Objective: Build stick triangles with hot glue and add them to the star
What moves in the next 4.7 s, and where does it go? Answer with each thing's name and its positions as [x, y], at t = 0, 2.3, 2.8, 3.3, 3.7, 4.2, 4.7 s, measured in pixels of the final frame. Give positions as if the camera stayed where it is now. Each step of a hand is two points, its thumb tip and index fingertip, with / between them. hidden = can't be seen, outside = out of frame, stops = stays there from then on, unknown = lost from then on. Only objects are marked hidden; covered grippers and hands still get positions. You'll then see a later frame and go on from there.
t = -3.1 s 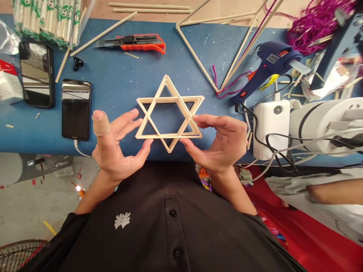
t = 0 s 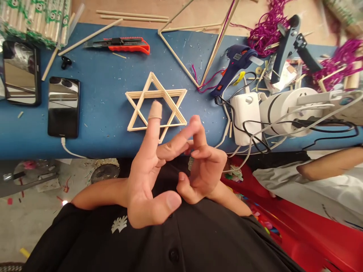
right hand: [173, 177]/[191, 160] [300, 201]/[288, 102] [209, 131]/[223, 108] [187, 124]/[183, 121] [208, 115]/[206, 117] [172, 133]/[178, 103] [169, 128]/[173, 101]

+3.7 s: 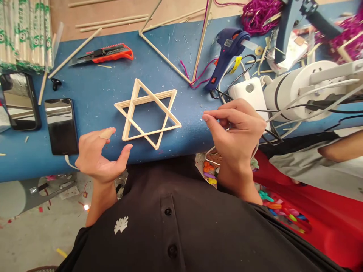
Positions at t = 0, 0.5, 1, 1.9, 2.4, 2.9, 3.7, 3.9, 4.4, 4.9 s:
left hand: [131, 144]/[114, 131] [133, 140]/[117, 124] [135, 139]/[124, 120] [132, 144]/[118, 111] [130, 137]/[114, 104] [133, 133]/[113, 107] [139, 135]/[120, 110] [141, 136]/[119, 109] [141, 135]/[120, 108] [131, 138]/[124, 130]
right hand: [202, 114]/[200, 116] [166, 139]/[167, 108] [164, 133]/[162, 106] [164, 133]/[157, 96] [163, 127]/[152, 96] [171, 125]/[154, 96] [167, 131]/[160, 107] [166, 129]/[160, 106] [165, 129]/[159, 107] [175, 133]/[173, 120]

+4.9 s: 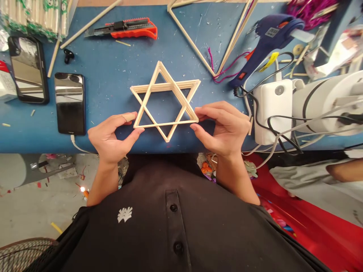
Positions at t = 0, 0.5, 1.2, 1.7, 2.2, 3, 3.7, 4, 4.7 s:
six-pointed wooden stick star: [165, 103] [164, 106] [164, 107] [164, 107] [164, 104] [164, 104] [164, 105] [166, 102] [152, 167]
left hand: [142, 126]/[135, 117] [141, 125]/[138, 121] [141, 127]/[137, 123] [147, 122]/[140, 92] [151, 121]/[149, 97] [159, 126]/[148, 98] [149, 135]/[140, 110] [155, 131]/[144, 107] [134, 183]/[114, 149]
right hand: [190, 127]/[193, 113] [192, 123]/[190, 117] [193, 126]/[189, 116] [181, 121]/[184, 95] [172, 119]/[174, 89] [168, 123]/[175, 87] [175, 133]/[175, 109] [183, 118]/[182, 103] [175, 178]/[179, 172]

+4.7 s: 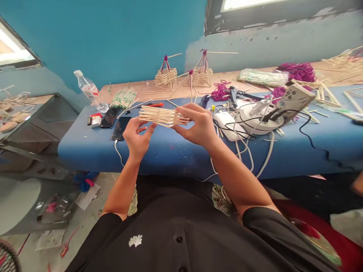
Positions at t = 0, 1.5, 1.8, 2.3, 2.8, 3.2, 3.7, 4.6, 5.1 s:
six-pointed wooden stick star: [163, 116] [173, 139] [172, 141] [170, 142] [171, 141] [169, 139] [169, 139] [169, 147] [171, 152]
left hand: [156, 123]/[149, 118] [164, 152]/[155, 131] [162, 153]/[154, 131] [162, 155]/[153, 132] [162, 153]/[153, 132] [161, 154]/[152, 131] [162, 152]/[154, 130] [157, 157]/[152, 140] [164, 151]/[159, 144]
right hand: [173, 125]/[172, 112] [177, 149]/[179, 132] [175, 154]/[185, 132] [176, 154]/[177, 137] [179, 155]/[181, 141] [174, 151]/[182, 140] [177, 152]/[186, 144] [179, 153]/[179, 138] [188, 129]/[179, 136]

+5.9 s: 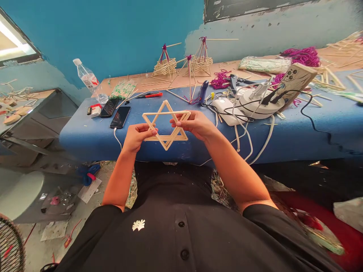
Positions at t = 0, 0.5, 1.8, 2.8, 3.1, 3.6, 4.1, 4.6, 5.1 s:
six-pointed wooden stick star: [166, 125] [167, 126] [176, 88] [159, 49] [159, 52] [160, 51] [162, 55] [166, 56] [155, 58]
left hand: [159, 132]/[155, 127] [161, 131]/[157, 129] [161, 103]/[164, 107] [161, 73]/[159, 73] [158, 75]/[157, 75] [160, 80]/[151, 76] [167, 84]/[159, 84] [147, 70]/[147, 74] [150, 71]/[151, 72]
right hand: [173, 125]/[173, 119] [175, 130]/[175, 125] [180, 113]/[180, 114] [158, 71]/[158, 71] [167, 69]/[165, 72] [159, 78]/[177, 48] [158, 79]/[159, 78] [172, 67]/[167, 69] [179, 64]/[167, 68]

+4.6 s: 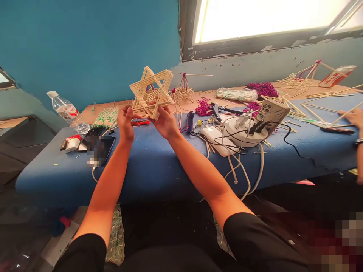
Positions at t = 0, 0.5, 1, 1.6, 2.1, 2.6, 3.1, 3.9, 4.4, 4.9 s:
six-pointed wooden stick star: [151, 93] [139, 94] [128, 90] [127, 92] [137, 96] [148, 104] [143, 109] [142, 112] [138, 110] [139, 119]
left hand: [131, 106]/[133, 107] [134, 107]/[136, 105] [143, 112]/[135, 108] [143, 112]/[137, 111] [147, 116]/[141, 116] [136, 111]/[143, 114] [114, 98]/[134, 114] [115, 102]/[132, 115] [104, 103]/[126, 114] [122, 105]/[130, 118]
right hand: [158, 105]/[153, 103] [165, 99]/[153, 101] [154, 106]/[145, 101] [142, 123]/[138, 108] [141, 123]/[145, 117] [168, 100]/[159, 102] [157, 103]/[153, 108] [158, 103]/[155, 112] [155, 104]/[155, 113] [150, 112]/[153, 120]

